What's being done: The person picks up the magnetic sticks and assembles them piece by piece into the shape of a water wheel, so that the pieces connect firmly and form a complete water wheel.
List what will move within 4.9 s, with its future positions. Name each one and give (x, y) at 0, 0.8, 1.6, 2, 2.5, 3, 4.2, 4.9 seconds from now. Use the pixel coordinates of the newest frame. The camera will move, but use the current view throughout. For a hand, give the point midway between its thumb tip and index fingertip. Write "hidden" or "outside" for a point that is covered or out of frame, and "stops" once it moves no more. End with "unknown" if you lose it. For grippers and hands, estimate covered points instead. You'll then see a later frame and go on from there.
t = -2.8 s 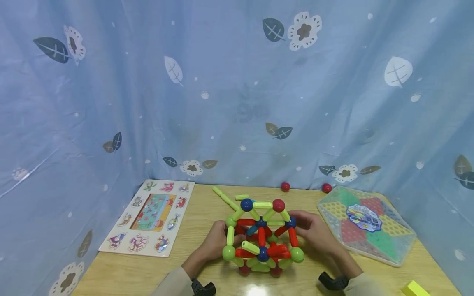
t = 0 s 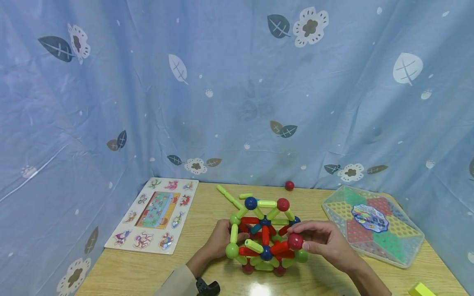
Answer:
red magnetic ball: (289, 186) (289, 186) (288, 187) (297, 177) (247, 225) (240, 239) (248, 237) (248, 237)
left hand: (247, 237) (249, 237) (248, 237) (247, 237) (249, 236) (248, 238) (252, 237) (237, 205)
right hand: (299, 238) (308, 186) (292, 185) (300, 178) (252, 222) (240, 240) (290, 236) (287, 236)

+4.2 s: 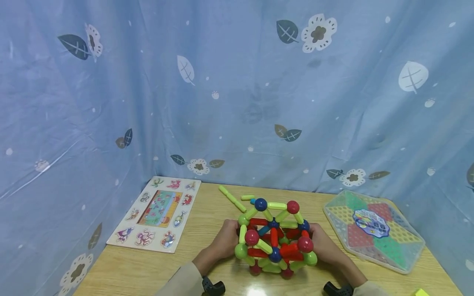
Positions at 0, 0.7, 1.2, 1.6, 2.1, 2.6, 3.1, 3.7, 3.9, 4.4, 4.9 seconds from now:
lime green magnetic stick: (241, 206) (241, 206) (241, 207) (235, 208) (239, 237) (240, 240) (243, 243) (249, 244) stops
left hand: (254, 238) (240, 206) (244, 211) (237, 211) (241, 239) (244, 243) (248, 246) (256, 246) (256, 246) (228, 217) (231, 192)
right hand: (292, 238) (289, 238) (289, 238) (289, 238) (314, 222) (273, 241) (263, 249) (266, 249) (270, 246) (316, 216) (308, 223)

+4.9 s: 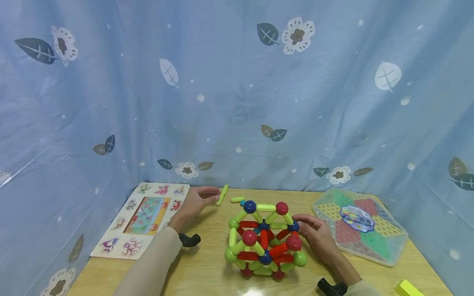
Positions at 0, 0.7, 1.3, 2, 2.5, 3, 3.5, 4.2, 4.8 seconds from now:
red magnetic ball: (294, 243) (294, 243) (294, 243) (293, 243) (288, 240) (283, 239) stops
lime green magnetic stick: (221, 200) (218, 203) (253, 212) (271, 234) (267, 236) (265, 238) stops
lime green magnetic stick: (225, 189) (225, 189) (225, 189) (225, 189) (225, 189) (225, 189) (225, 189) (225, 189) (223, 200)
left hand: (220, 195) (222, 202) (255, 211) (280, 236) (277, 239) (272, 241) (267, 235) (216, 195) (224, 203)
right hand: (297, 222) (295, 224) (295, 225) (294, 238) (286, 242) (280, 242) (289, 237) (293, 227) (285, 234)

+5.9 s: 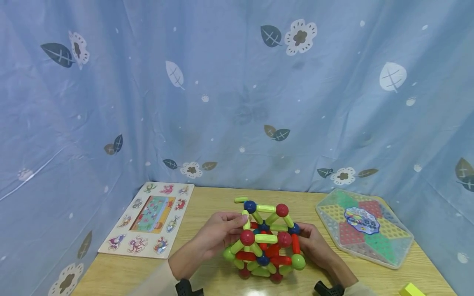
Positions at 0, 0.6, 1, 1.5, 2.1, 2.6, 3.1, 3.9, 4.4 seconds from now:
magnetic stick-and-ball water wheel: (264, 242) (264, 241) (259, 244) (237, 234) stops
red magnetic ball: (284, 239) (284, 239) (279, 241) (254, 229) stops
red magnetic ball: (247, 238) (247, 238) (241, 243) (218, 232) stops
lime green magnetic stick: (236, 247) (236, 247) (231, 253) (209, 242) stops
lime green magnetic stick: (266, 238) (266, 238) (261, 243) (236, 231) stops
lime green magnetic stick: (246, 220) (249, 222) (242, 225) (220, 215) (219, 214) stops
blue magnetic stick: (247, 203) (247, 203) (247, 203) hidden hidden (278, 218) (265, 238) (260, 240) (262, 242)
left hand: (251, 221) (228, 216) (242, 238) (220, 233) (219, 231) (201, 209) (256, 227) (257, 232) unknown
right hand: (289, 236) (287, 236) (278, 237) (256, 204) (258, 208) (280, 217) (268, 238) (257, 241) (279, 210)

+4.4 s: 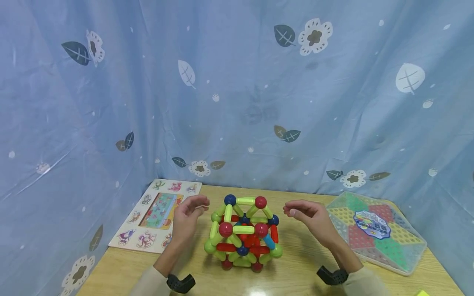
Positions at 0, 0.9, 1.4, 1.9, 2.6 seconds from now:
magnetic stick-and-ball water wheel: (244, 234) (244, 234) (247, 234) (267, 233) (274, 233)
lime green magnetic stick: hidden hidden hidden (297, 201) (303, 213)
right hand: (288, 211) (253, 197) (253, 204) (298, 200) (310, 210)

